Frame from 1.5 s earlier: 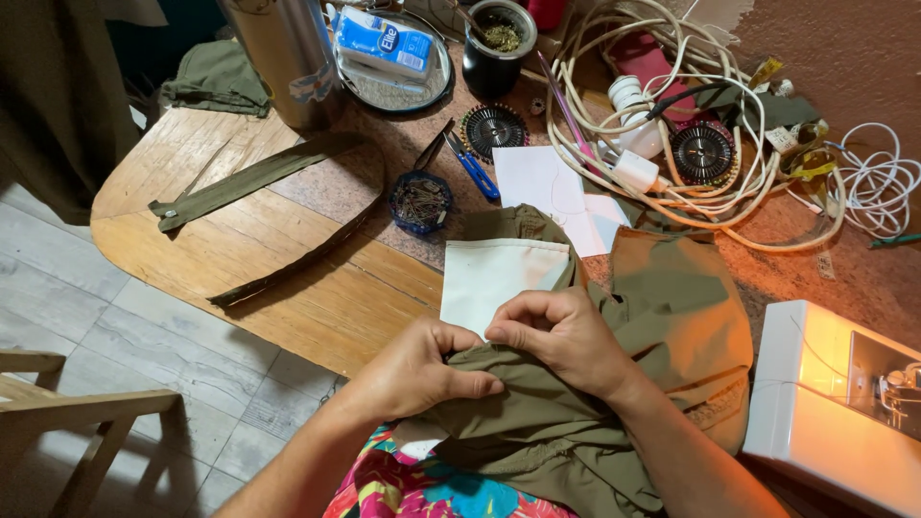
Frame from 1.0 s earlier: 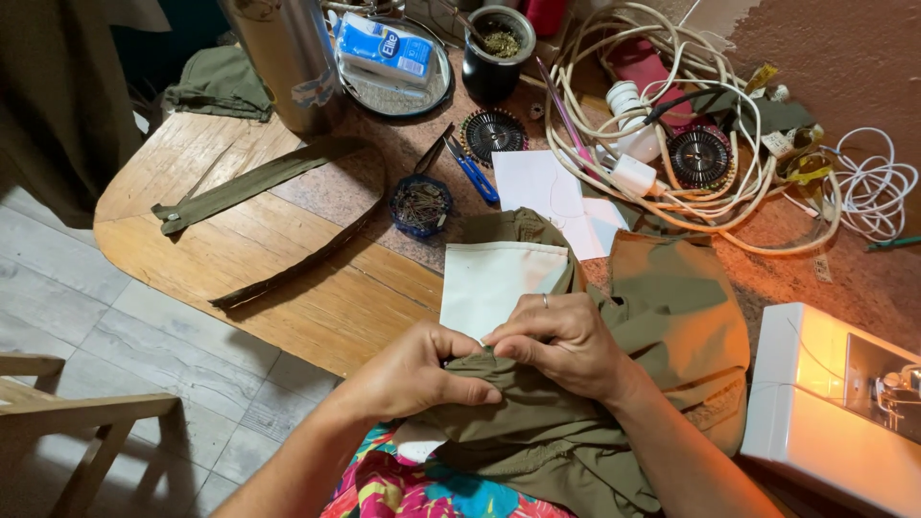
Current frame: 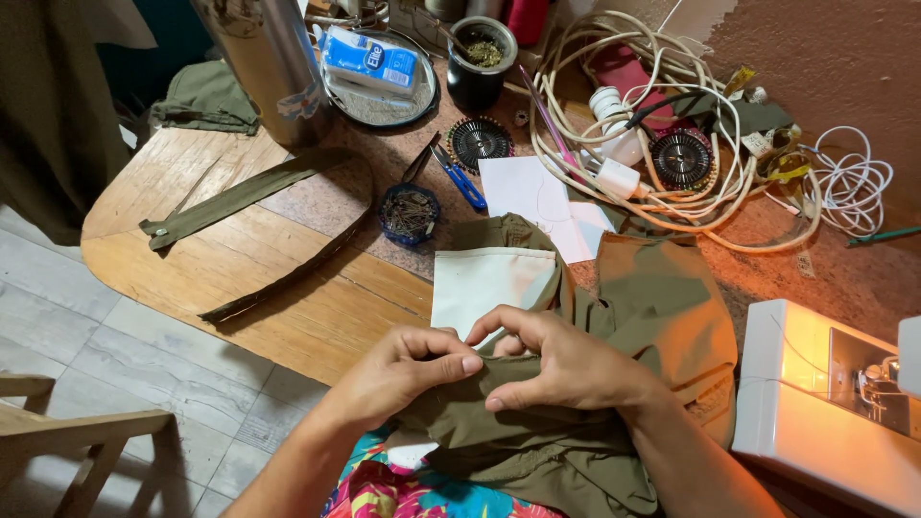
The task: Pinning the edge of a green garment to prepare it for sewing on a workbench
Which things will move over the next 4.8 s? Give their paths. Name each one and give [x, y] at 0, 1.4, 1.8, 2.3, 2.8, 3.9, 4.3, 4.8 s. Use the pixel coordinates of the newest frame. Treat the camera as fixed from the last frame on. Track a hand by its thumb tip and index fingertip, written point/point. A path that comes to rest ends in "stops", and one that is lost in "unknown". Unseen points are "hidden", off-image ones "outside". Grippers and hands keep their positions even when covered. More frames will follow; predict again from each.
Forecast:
olive green garment: [583, 410] [523, 355] [532, 350] [527, 373] [520, 374] [493, 387] [510, 389] [509, 387]
left hand: [477, 363]/[481, 374] [338, 276]/[345, 280] [234, 316]/[267, 306] [348, 404]/[348, 404] [362, 411]/[370, 411] [369, 410]/[369, 414] [373, 410]/[377, 410] [373, 411]/[369, 412]
right hand: [487, 409]/[468, 350] [686, 248]/[666, 233] [738, 242]/[731, 228] [692, 243]/[680, 258] [633, 244]/[633, 234] [391, 217]/[412, 214] [404, 217]/[406, 202] [400, 201]/[390, 194]

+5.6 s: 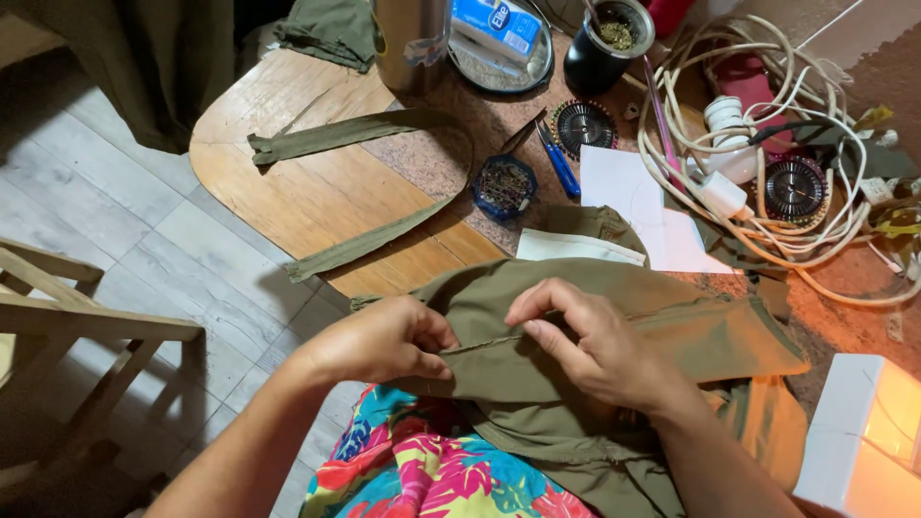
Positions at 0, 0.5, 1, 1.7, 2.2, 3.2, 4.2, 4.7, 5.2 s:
olive green garment: [568, 388] [583, 403] [585, 404] [584, 413] [583, 409] [585, 400] [590, 409] stops
metal sewing pin: [511, 328] [489, 343] [485, 343] [484, 351] [488, 345] [492, 327] [502, 342] [499, 351] [500, 339]
left hand: [450, 379]/[452, 367] [481, 369]/[478, 371] [480, 369]/[476, 371] [478, 358]/[469, 365] [482, 364]/[472, 370] [490, 370]/[491, 368] [498, 368]/[480, 379] [499, 370]/[480, 380] [502, 378]/[487, 377]
right hand: [530, 323]/[520, 317] [505, 331]/[496, 322] [502, 335]/[494, 329] [492, 351]/[485, 352] [494, 343]/[490, 341] [493, 314]/[491, 315] [506, 334]/[508, 337] [505, 346]/[516, 351] [506, 332]/[511, 338]

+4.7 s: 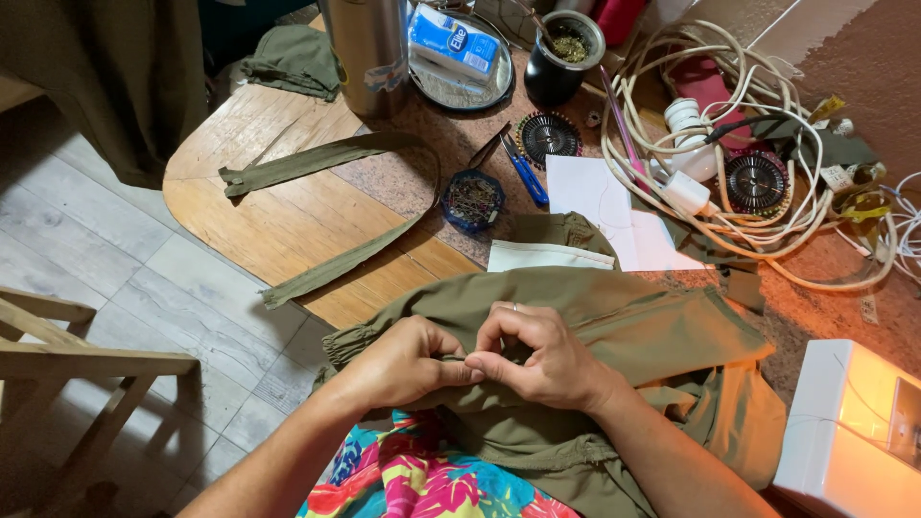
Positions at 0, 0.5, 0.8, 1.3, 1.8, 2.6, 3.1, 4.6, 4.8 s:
olive green garment: [561, 410] [561, 407] [561, 404] [561, 404] [563, 404] [553, 387] [544, 385] [581, 400] [584, 401]
left hand: [473, 379]/[455, 390] [475, 386]/[462, 387] [480, 391]/[468, 394] [472, 386]/[464, 388] [468, 382]/[468, 388] [473, 397]/[468, 397] [475, 399]/[472, 395] [519, 388]/[520, 388] [520, 389]/[519, 388]
right hand: [470, 354]/[482, 358] [470, 341]/[476, 346] [467, 335]/[469, 336] [464, 346]/[469, 348] [491, 393]/[461, 320] [511, 234]/[504, 216] [453, 198]/[463, 197] [546, 347]/[545, 340] [544, 352]/[543, 345]

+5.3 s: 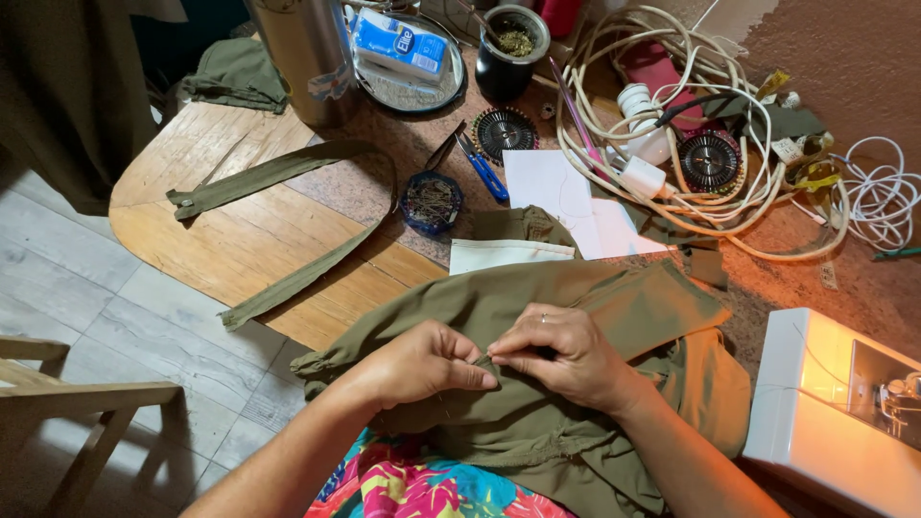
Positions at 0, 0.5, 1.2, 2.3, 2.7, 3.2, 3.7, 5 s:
metal sewing pin: [485, 357] [481, 337] [479, 344] [479, 343] [474, 339] [475, 343] hidden hidden
left hand: [490, 387]/[482, 390] [494, 375]/[490, 379] [493, 380]/[495, 378] [503, 384]/[493, 386] [494, 387]/[493, 383] [496, 387]/[500, 377] [489, 368]/[491, 362] [488, 362]/[470, 377]
right hand: [496, 358]/[491, 354] [483, 327]/[482, 326] [480, 338]/[481, 340] [479, 337]/[482, 340] [472, 331]/[474, 331] [485, 331]/[479, 344] [507, 383]/[473, 323] [561, 332]/[560, 323]

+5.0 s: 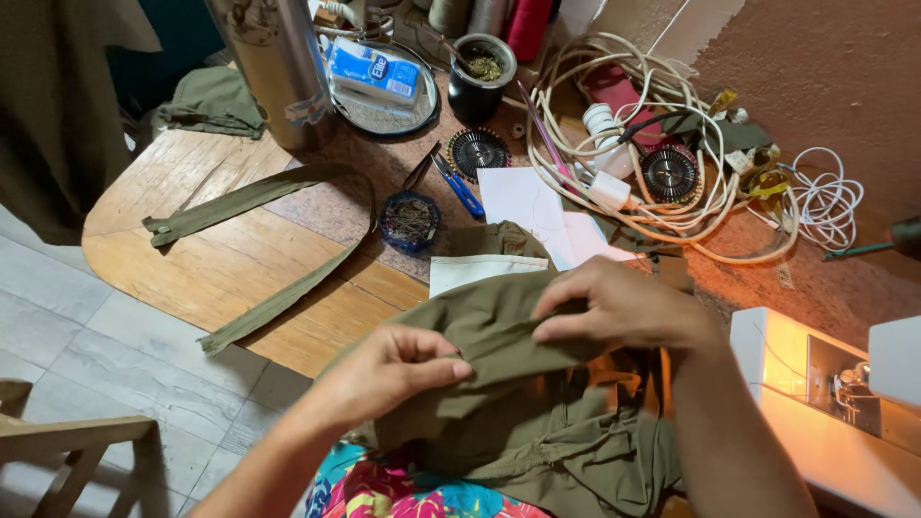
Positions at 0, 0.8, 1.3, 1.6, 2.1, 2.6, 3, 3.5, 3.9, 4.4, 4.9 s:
olive green garment: [525, 388] [551, 360] [488, 381] [477, 357] [460, 367] [453, 362] [464, 362] [462, 364] [463, 363] [459, 375] [475, 378]
metal sewing pin: hidden hidden hidden hidden hidden hidden hidden [406, 221] [406, 210] [428, 225] [432, 310]
left hand: [470, 370]/[453, 385] [419, 337]/[419, 321] [371, 402]/[369, 401] [357, 355]/[364, 346] [377, 353]/[377, 347] [398, 356]/[398, 345] [399, 357]/[404, 348] [395, 353]/[405, 347] [397, 357]/[407, 350] [400, 362]/[409, 352] [428, 343]/[429, 338]
right hand: [538, 338]/[537, 329] [841, 310]/[812, 285] [589, 287]/[597, 317] [579, 281]/[598, 321] [407, 221]/[416, 217] [412, 228]/[424, 224] [386, 216]/[414, 219] [399, 221]/[408, 212] [412, 214]/[396, 190] [441, 227]/[425, 211] [444, 316]/[436, 295]

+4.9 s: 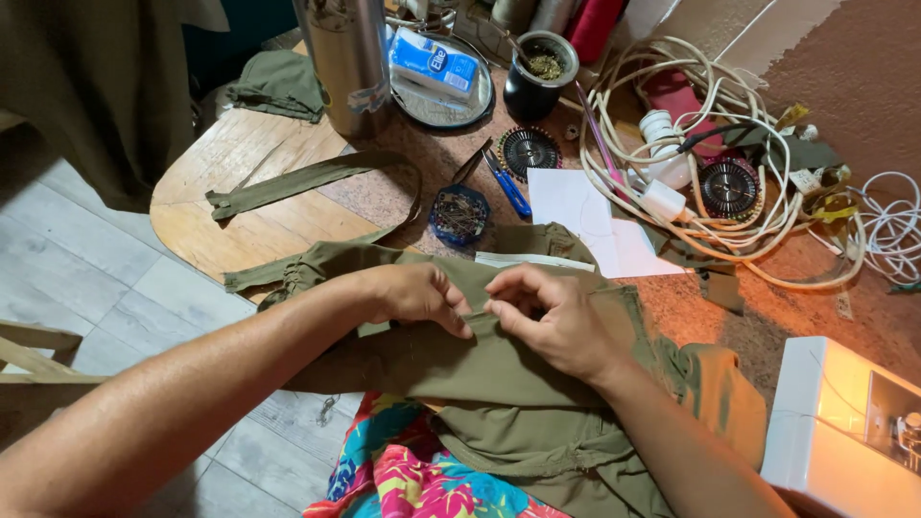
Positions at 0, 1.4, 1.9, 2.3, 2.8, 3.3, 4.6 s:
metal sewing pin: [482, 305] [468, 322] [470, 322] [478, 315] [485, 317] [486, 320] [488, 333]
left hand: [472, 338]/[473, 333] [467, 339]/[463, 334] [467, 342]/[465, 334] [480, 350]/[477, 343] [484, 355]/[485, 350] [483, 358]/[487, 347] [480, 352]/[470, 359]
right hand: [493, 312]/[487, 291] [475, 322]/[472, 316] [477, 324]/[476, 318] [480, 312]/[476, 308] [484, 304]/[480, 305] [487, 307]/[489, 311] [494, 326]/[488, 327]

